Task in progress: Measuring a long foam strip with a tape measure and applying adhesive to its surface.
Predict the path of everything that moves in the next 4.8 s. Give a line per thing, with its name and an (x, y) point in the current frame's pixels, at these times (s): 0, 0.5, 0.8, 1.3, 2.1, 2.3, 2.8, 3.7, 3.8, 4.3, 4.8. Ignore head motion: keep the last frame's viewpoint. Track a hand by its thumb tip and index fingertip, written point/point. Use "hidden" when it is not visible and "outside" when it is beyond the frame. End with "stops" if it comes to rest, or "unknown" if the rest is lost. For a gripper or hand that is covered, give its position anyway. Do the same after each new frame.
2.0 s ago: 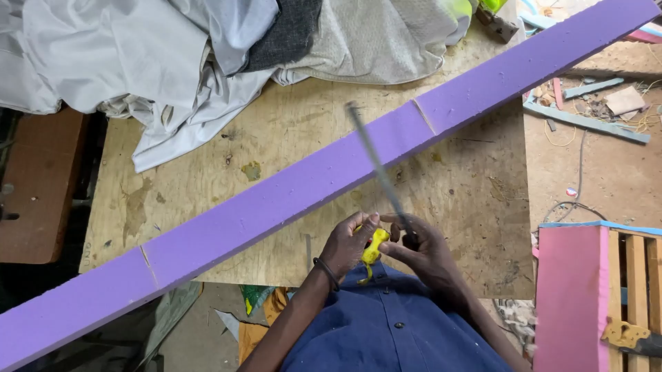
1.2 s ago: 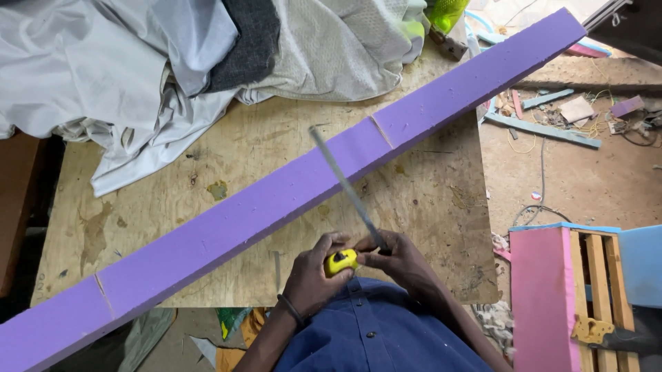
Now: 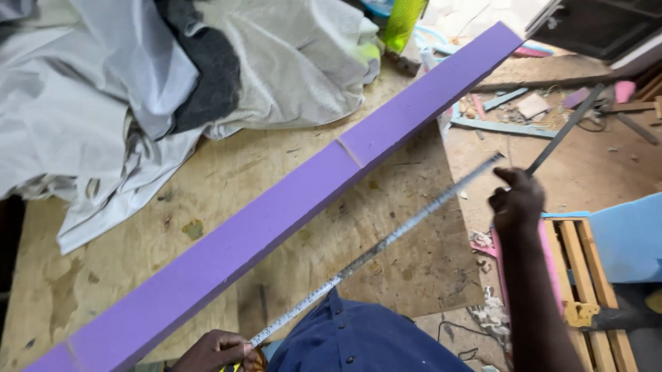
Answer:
yellow tape measure: (236, 365) (317, 277) (299, 294) (188, 315) (192, 298) (194, 296) (196, 281) (206, 271) (207, 272) (220, 260) (274, 216)
hacksaw blade: (561, 134) (363, 174) (364, 169) (417, 98) (425, 102) (434, 116) (365, 208) (318, 232) (316, 219) (267, 211) (325, 171)
left hand: (252, 345)/(256, 360) (338, 246)/(337, 263) (319, 266)/(317, 282) unknown
right hand: (507, 172)/(507, 170) (356, 219)/(359, 246) (353, 217)/(354, 236) (396, 131)/(394, 141) (410, 134)/(410, 135) (427, 159)/(423, 157) (398, 251)/(392, 237) (342, 261)/(339, 249) (322, 249)/(327, 240) (297, 233)/(265, 190) (340, 197)/(317, 154)

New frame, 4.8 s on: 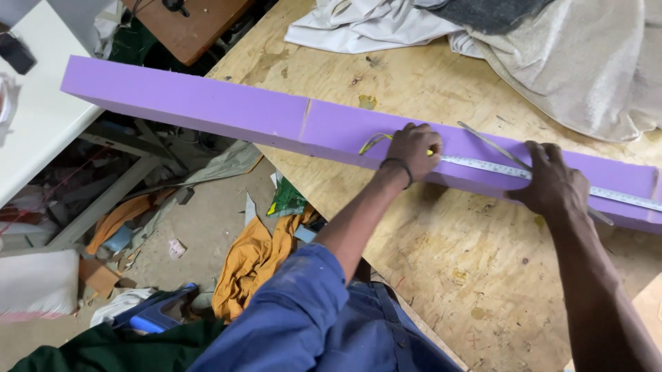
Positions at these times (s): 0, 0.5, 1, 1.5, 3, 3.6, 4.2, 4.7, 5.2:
yellow tape measure: (429, 153) (433, 150) (331, 124) (265, 104) (271, 105) (59, 62) (88, 62) (47, 72) (58, 83)
hacksaw blade: (517, 162) (474, 149) (459, 143) hidden (324, 101) hidden hidden (355, 92) (336, 258)
left hand: (433, 153)/(432, 153) (441, 154)/(441, 155) (332, 121)/(333, 126) (274, 109)/(271, 107) (271, 105)/(270, 110) (91, 73)/(88, 72) (89, 58)/(94, 62) (81, 72)/(84, 76) (74, 71)/(81, 76)
right hand: (501, 196)/(528, 141) (462, 157)/(477, 144) (451, 158)/(457, 152) (337, 113)/(341, 98) (318, 118)/(319, 116) (323, 126)/(320, 120) unknown

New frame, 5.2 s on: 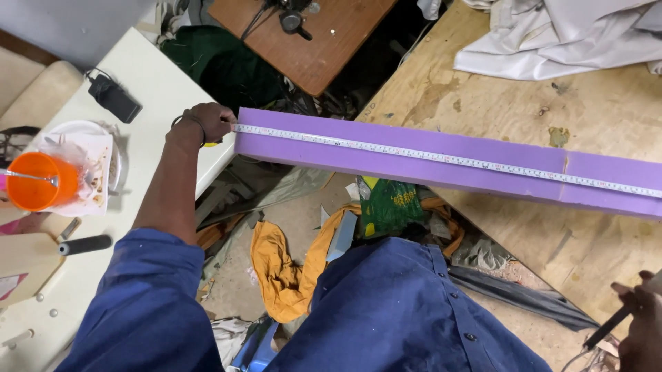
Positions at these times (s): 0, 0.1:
hacksaw blade: (612, 323) (629, 328)
right hand: (628, 321)/(632, 282) (631, 306)/(626, 291)

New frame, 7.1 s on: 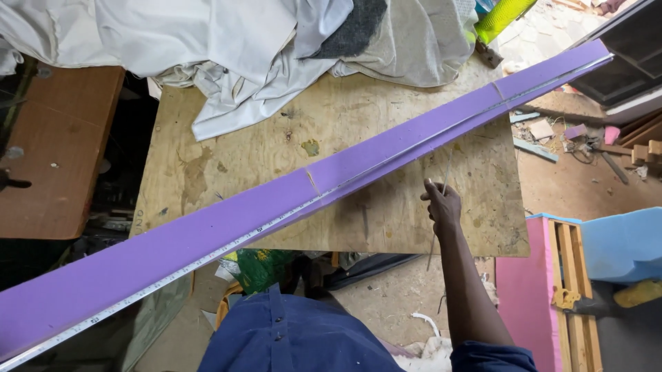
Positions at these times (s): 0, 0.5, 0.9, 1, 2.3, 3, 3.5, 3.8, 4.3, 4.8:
yellow tape measure: hidden (235, 286) (350, 243) (368, 244) (341, 197) (338, 185) (334, 161) stops
hacksaw blade: (440, 202) (453, 195) (504, 155) (511, 146) hidden (503, 133) (478, 114) (444, 122) (436, 119) (439, 124)
right hand: (427, 178)/(427, 187) (465, 144)/(459, 146) (515, 112)/(517, 115) (522, 108)/(525, 106) (510, 89)/(508, 87) (512, 90)/(506, 96) (488, 131)/(478, 125) (463, 142)/(446, 123) (455, 134)/(435, 121) (460, 139)/(439, 128)

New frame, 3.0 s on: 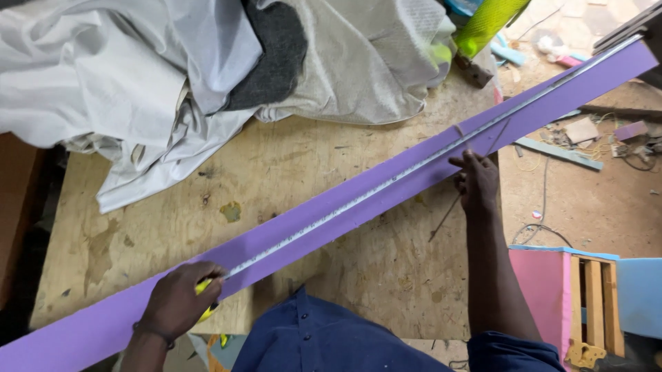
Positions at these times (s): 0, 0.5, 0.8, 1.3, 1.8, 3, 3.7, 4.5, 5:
yellow tape measure: (206, 297) (222, 253) (223, 247) (224, 246) (226, 249) (337, 265) (334, 244) (330, 220) (300, 233)
hacksaw blade: (455, 202) (407, 190) (360, 202) (348, 200) (351, 207) (416, 208) (390, 241) (375, 232) (341, 193)
left hand: (219, 281)/(224, 279) (232, 249)/(234, 243) (231, 242)/(234, 238) (234, 239)/(235, 236) (234, 238)/(234, 236) (351, 251)/(353, 251) (323, 293)/(319, 292) (354, 216)/(324, 185) (346, 235)/(328, 186)
right hand: (467, 148)/(462, 152) (416, 216)/(407, 204) (381, 231)/(364, 202) (368, 223)/(350, 201) (372, 231)/(353, 210) (415, 225)/(408, 212) (386, 248)/(377, 225) (385, 259)/(380, 239) (360, 228)/(347, 200)

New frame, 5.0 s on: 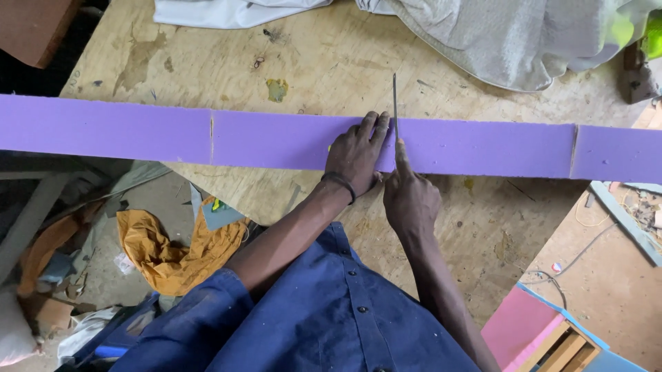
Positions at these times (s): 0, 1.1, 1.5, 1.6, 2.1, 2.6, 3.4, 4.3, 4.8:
long purple foam strip: (391, 145) (391, 145) (391, 145) (391, 145) (384, 200) (380, 212) (360, 148) (349, 137) (319, 105)
yellow tape measure: (330, 149) (332, 148) (329, 173) (329, 180) (326, 216) hidden hidden (155, 110) (265, 79)
hacksaw blade: (396, 129) (396, 140) (393, 217) (411, 227) (445, 147) (440, 163) (430, 151) (548, 134) (500, 94)
left hand: (374, 176)/(386, 115) (374, 170)/(386, 121) (380, 175)/(383, 116) (385, 181)/(383, 118) (346, 232)/(349, 196) (206, 214)/(203, 168) (157, 120)/(138, 94) (230, 140)/(233, 83) (312, 143)/(335, 61)
right hand: (394, 176)/(398, 141) (388, 200)/(393, 165) (390, 261)/(402, 231) (406, 276)/(417, 250) (439, 198)/(457, 179) (459, 210)/(462, 179) (438, 197)/(452, 188) (529, 210)/(575, 156) (486, 165)/(521, 113)

